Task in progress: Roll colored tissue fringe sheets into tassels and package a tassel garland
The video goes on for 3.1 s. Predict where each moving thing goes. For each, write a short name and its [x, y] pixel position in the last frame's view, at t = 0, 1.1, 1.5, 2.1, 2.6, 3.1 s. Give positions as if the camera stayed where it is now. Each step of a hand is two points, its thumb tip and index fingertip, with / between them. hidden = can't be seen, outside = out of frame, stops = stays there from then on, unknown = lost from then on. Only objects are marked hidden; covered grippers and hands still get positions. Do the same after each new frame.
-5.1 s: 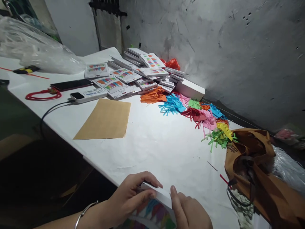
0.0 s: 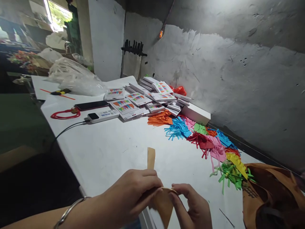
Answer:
white tassel garland package: [145, 220] [144, 213] [144, 214] [120, 196] [111, 207] outside
brown sticker sheet: [160, 194] [162, 197] [161, 197] [145, 164] [122, 162] [122, 162]
left hand: [159, 189]/[161, 200] [164, 189]/[158, 202] [162, 186]/[155, 198] [135, 159]/[143, 148] [126, 165]/[133, 169] outside
right hand: [173, 193]/[172, 192] [177, 194]/[170, 191] [181, 198]/[176, 201] [156, 148]/[172, 134] [153, 172]/[169, 146] outside

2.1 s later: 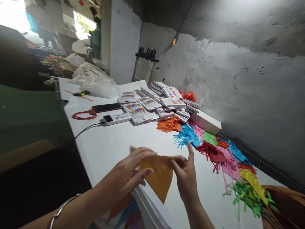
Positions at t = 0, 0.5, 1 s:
white tassel garland package: [138, 211] [127, 221] outside
brown sticker sheet: [156, 173] [133, 168] [133, 168]
left hand: [153, 169]/[159, 158] [143, 175]/[148, 180] outside
right hand: [171, 159]/[185, 144] [170, 187]/[184, 157] outside

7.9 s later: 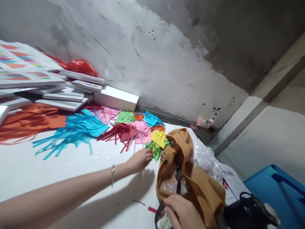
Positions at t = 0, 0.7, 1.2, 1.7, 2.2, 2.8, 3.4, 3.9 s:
stack of yellow fringe sheets: [159, 138] [153, 138] [118, 191] outside outside outside outside outside
left hand: [149, 153]/[149, 154] [155, 124]/[154, 124] [96, 192]/[117, 160] [8, 224]/outside outside/[55, 228] [38, 223]/outside [55, 222]/outside [53, 226]/outside
right hand: [168, 209]/[162, 206] [164, 181]/[161, 172] [138, 181]/[135, 174] outside/[61, 205] outside/[51, 227] [75, 224]/[74, 220] outside [80, 218]/outside

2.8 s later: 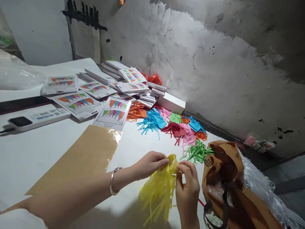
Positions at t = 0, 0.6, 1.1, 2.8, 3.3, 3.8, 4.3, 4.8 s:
brown sticker sheet: [81, 159] [81, 159] [81, 159] [81, 159] [81, 159] [35, 146] [51, 143] [51, 143]
stack of yellow fringe sheets: [162, 181] [161, 182] [162, 182] [200, 150] stops
yellow tissue fringe sheet: hidden hidden hidden hidden hidden hidden [153, 182] [169, 175]
left hand: [172, 161]/[164, 170] [172, 165]/[169, 173] [165, 167]/[164, 173] [214, 143]/[213, 139] [133, 170]/[135, 156] [105, 156]/[114, 135] [159, 163]/[161, 162] [168, 144]/[170, 158]
right hand: [179, 171]/[176, 169] [171, 173]/[171, 178] [176, 170]/[178, 179] unknown

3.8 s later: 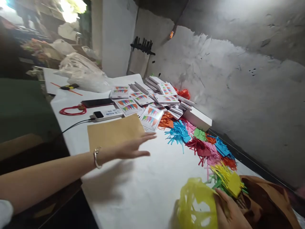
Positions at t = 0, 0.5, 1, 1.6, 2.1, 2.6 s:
yellow tissue fringe sheet: hidden [188, 198] [207, 197] [208, 204] [221, 228] outside
left hand: [150, 156]/[157, 139] [195, 179]/[196, 179] [209, 162]/[206, 178] [212, 169]/[212, 191] [219, 224]/outside outside

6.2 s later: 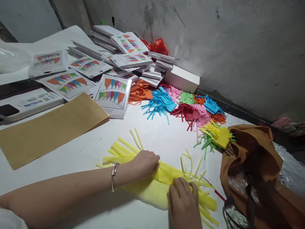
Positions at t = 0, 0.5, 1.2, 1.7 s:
left hand: [154, 163]/[153, 167] [155, 161]/[153, 165] [153, 178]/[149, 183] [154, 165]/[153, 169]
right hand: [179, 192]/[172, 190] [167, 189]/[160, 180] [167, 190]/[165, 181] [177, 176]/[175, 179]

